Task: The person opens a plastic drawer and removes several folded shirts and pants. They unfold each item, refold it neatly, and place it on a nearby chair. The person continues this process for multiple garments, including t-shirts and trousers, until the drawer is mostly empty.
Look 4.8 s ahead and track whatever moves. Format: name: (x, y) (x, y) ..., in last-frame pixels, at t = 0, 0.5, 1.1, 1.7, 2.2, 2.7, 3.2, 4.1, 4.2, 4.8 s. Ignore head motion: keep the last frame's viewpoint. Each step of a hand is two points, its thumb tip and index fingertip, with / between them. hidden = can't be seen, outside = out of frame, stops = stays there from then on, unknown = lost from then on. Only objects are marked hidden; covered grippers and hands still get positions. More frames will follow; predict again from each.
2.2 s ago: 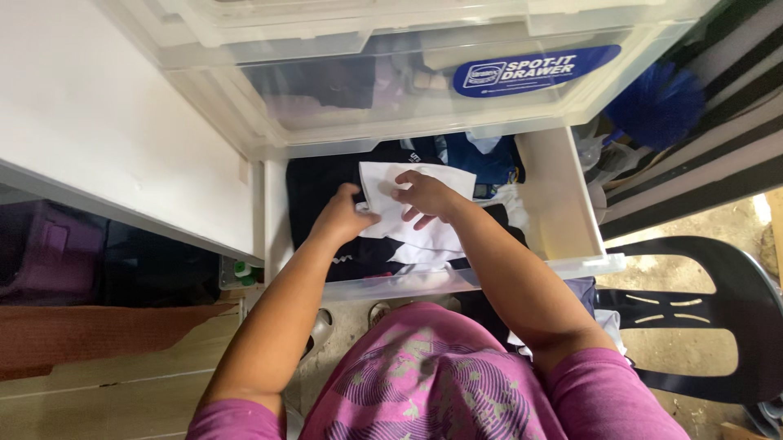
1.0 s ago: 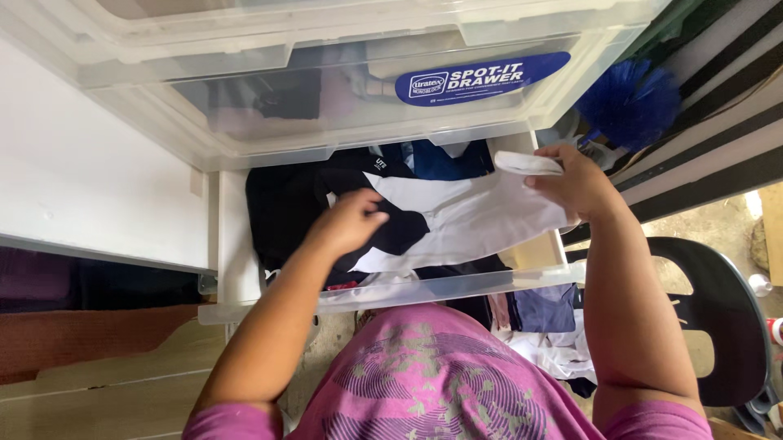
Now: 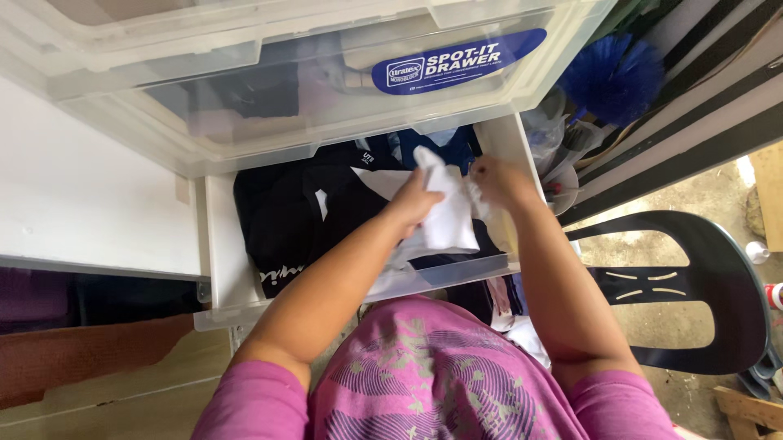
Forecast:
white shirt with black trim: (428, 214) (428, 214) (430, 211) (396, 185) (391, 207) (400, 196) (389, 194) (630, 308) (579, 332) (551, 286)
left hand: (443, 196)/(433, 168) (420, 211)/(405, 194) (425, 213)/(418, 204) (345, 158)/(374, 183) (369, 198)/(346, 178) (375, 187)/(358, 176) (367, 156)/(413, 175) (616, 277)/(618, 267) (576, 305)/(573, 297) (550, 276)/(537, 262)
right hand: (471, 173)/(474, 168) (461, 186)/(471, 178) (459, 193)/(467, 192) (384, 195)/(388, 183) (402, 194)/(412, 202) (404, 193)/(401, 178) (403, 236)/(394, 202) (675, 321)/(679, 313) (629, 336)/(625, 332) (585, 306)/(589, 311)

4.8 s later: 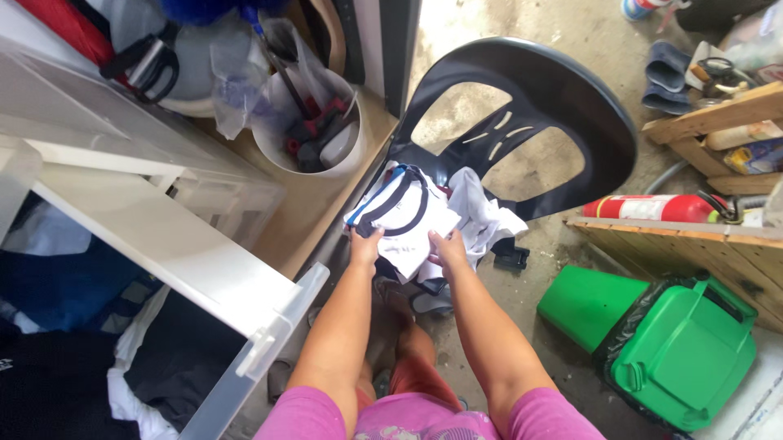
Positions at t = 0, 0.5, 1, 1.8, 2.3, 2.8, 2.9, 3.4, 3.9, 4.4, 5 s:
white shirt with black trim: (404, 220) (400, 218) (341, 298) stops
blue shirt with navy collar: (67, 275) (67, 275) (67, 275) (129, 242) (109, 269) (111, 263) (129, 256) (130, 253) (124, 255) (77, 374) (411, 251)
left hand: (382, 229)/(366, 218) (398, 235)/(380, 223) (96, 413)/(103, 399) (138, 351)/(141, 330) (79, 292)/(98, 282) (77, 261)/(35, 263) (87, 257)/(44, 262) (118, 265)/(152, 257) (101, 263)/(129, 244) (97, 384)/(132, 342) (405, 265)/(411, 256)
right hand: (430, 232)/(444, 227) (424, 218)/(449, 198) (133, 240)/(129, 229) (143, 218)/(161, 217) (111, 234)/(123, 235) (121, 219)/(136, 204) (152, 221)/(176, 213) (139, 203)/(164, 212) (114, 204)/(134, 200) (183, 305)/(168, 244) (455, 238)/(459, 219)

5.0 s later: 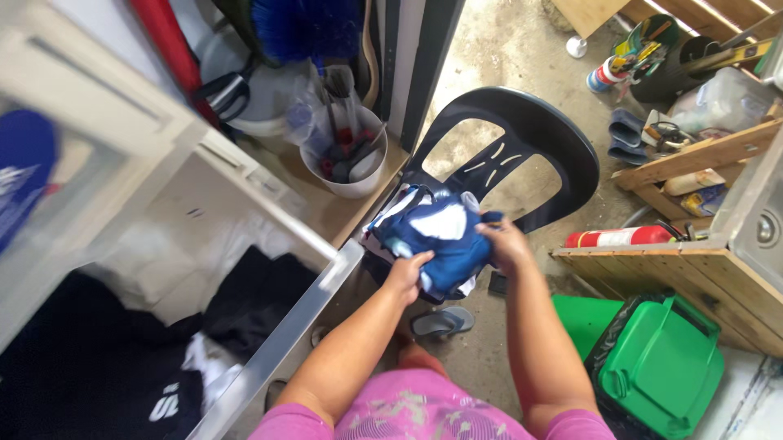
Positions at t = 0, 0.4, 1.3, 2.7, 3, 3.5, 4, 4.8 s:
blue shirt with navy collar: (438, 238) (418, 214) (417, 202) hidden hidden (368, 280) stops
plain white garment: (153, 251) (153, 251) (153, 251) (202, 226) (197, 298) (314, 263) (314, 194) (191, 205)
left hand: (433, 250)/(437, 245) (419, 239)/(406, 234) (420, 242)/(419, 242) (97, 419)/(105, 397) (69, 398)/(48, 368) (246, 314)/(225, 296) (292, 181)/(284, 146) (155, 285)/(113, 268)
right hand: (478, 226)/(481, 212) (444, 218)/(458, 191) (424, 210)/(436, 183) (159, 230)/(150, 225) (160, 299)/(141, 284) (327, 274)/(306, 238) (403, 220)/(385, 203) (186, 235)/(136, 245)

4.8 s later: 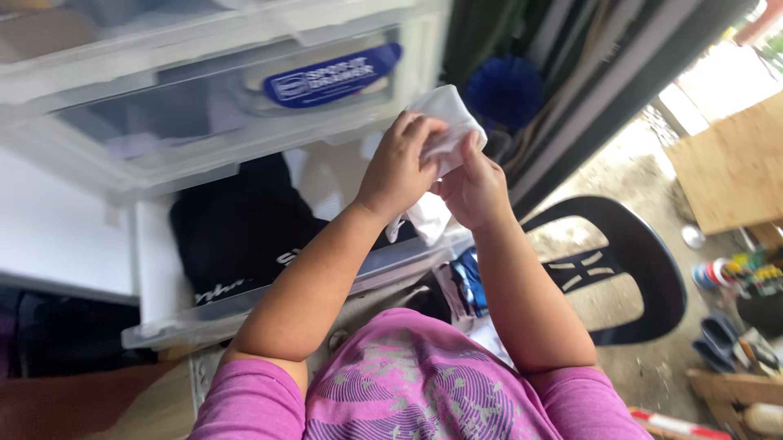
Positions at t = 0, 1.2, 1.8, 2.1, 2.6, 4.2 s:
plain white garment: (443, 141) (327, 177) (355, 170) (323, 192) (342, 161) (304, 111)
left hand: (441, 155)/(443, 130) (213, 155)/(254, 146) (326, 216)/(333, 200) (314, 171)/(305, 154) (353, 182)/(337, 153) outside
right hand: (477, 137)/(433, 134) (420, 130)/(409, 141) (404, 113)/(399, 102) (340, 220)/(334, 173) (369, 151)/(358, 151) (362, 100)/(368, 70)

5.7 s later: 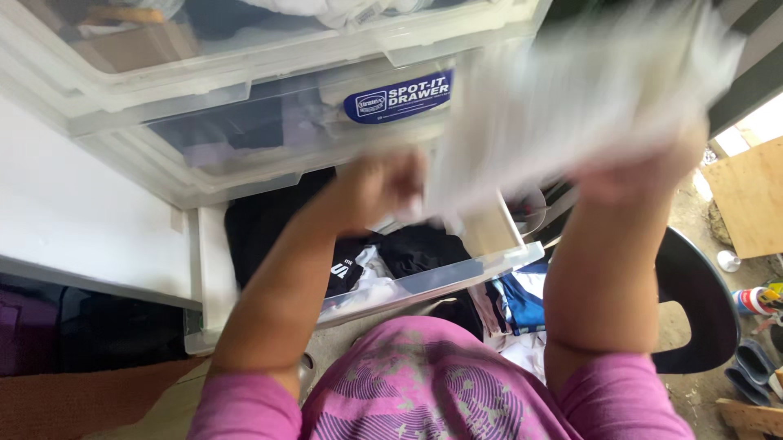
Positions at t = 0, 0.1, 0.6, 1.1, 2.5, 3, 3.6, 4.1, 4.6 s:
plain white garment: (569, 110) (541, 230) (451, 198) (422, 192) (279, 265) (291, 251) (365, 214) (430, 186) (427, 176)
left hand: (421, 202)/(412, 194) (419, 243)/(427, 247) (449, 266)/(456, 253) (418, 182)/(430, 158) (270, 311)/(271, 304) (275, 280)/(247, 248) (274, 266)/(269, 249) (281, 268)/(280, 250) (286, 269)/(285, 252)
right hand: (678, 75)/(628, 46) (640, 137)/(598, 110) (481, 139)/(469, 135) (466, 176)/(471, 122) (334, 290)/(317, 271) (301, 301)/(260, 265) (374, 197)/(379, 198) (440, 154)/(436, 159) (436, 139)/(453, 130)

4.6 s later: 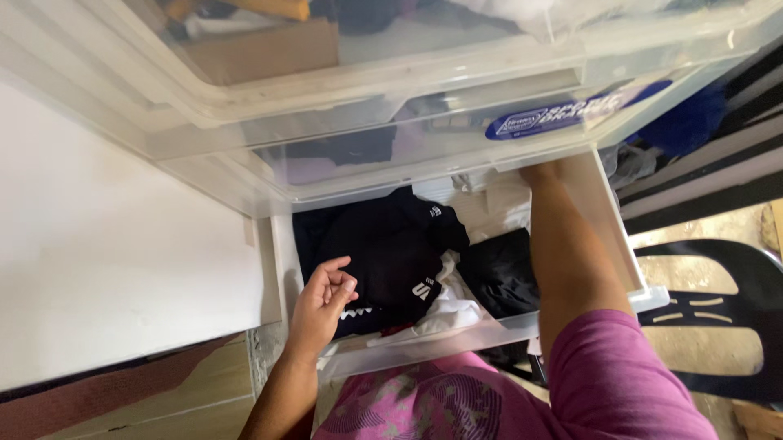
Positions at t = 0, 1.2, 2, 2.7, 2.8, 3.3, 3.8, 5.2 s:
plain black garment: (499, 273) (516, 271) (481, 222) (501, 276) (496, 274) (382, 267) (382, 263) (428, 263)
left hand: (352, 283)/(350, 261) (477, 307)/(507, 295) (466, 228)/(454, 210) (449, 280)/(453, 262) (441, 274)/(446, 257) (339, 252)/(331, 229) (398, 285)/(384, 265) (380, 303)/(388, 253)
right hand: (515, 144)/(534, 136) (540, 235)/(534, 226) (541, 223)/(502, 223) (525, 242)/(496, 215) (536, 228)/(498, 211) (449, 244)/(445, 214) (414, 247)/(407, 236) (485, 258)/(494, 238)

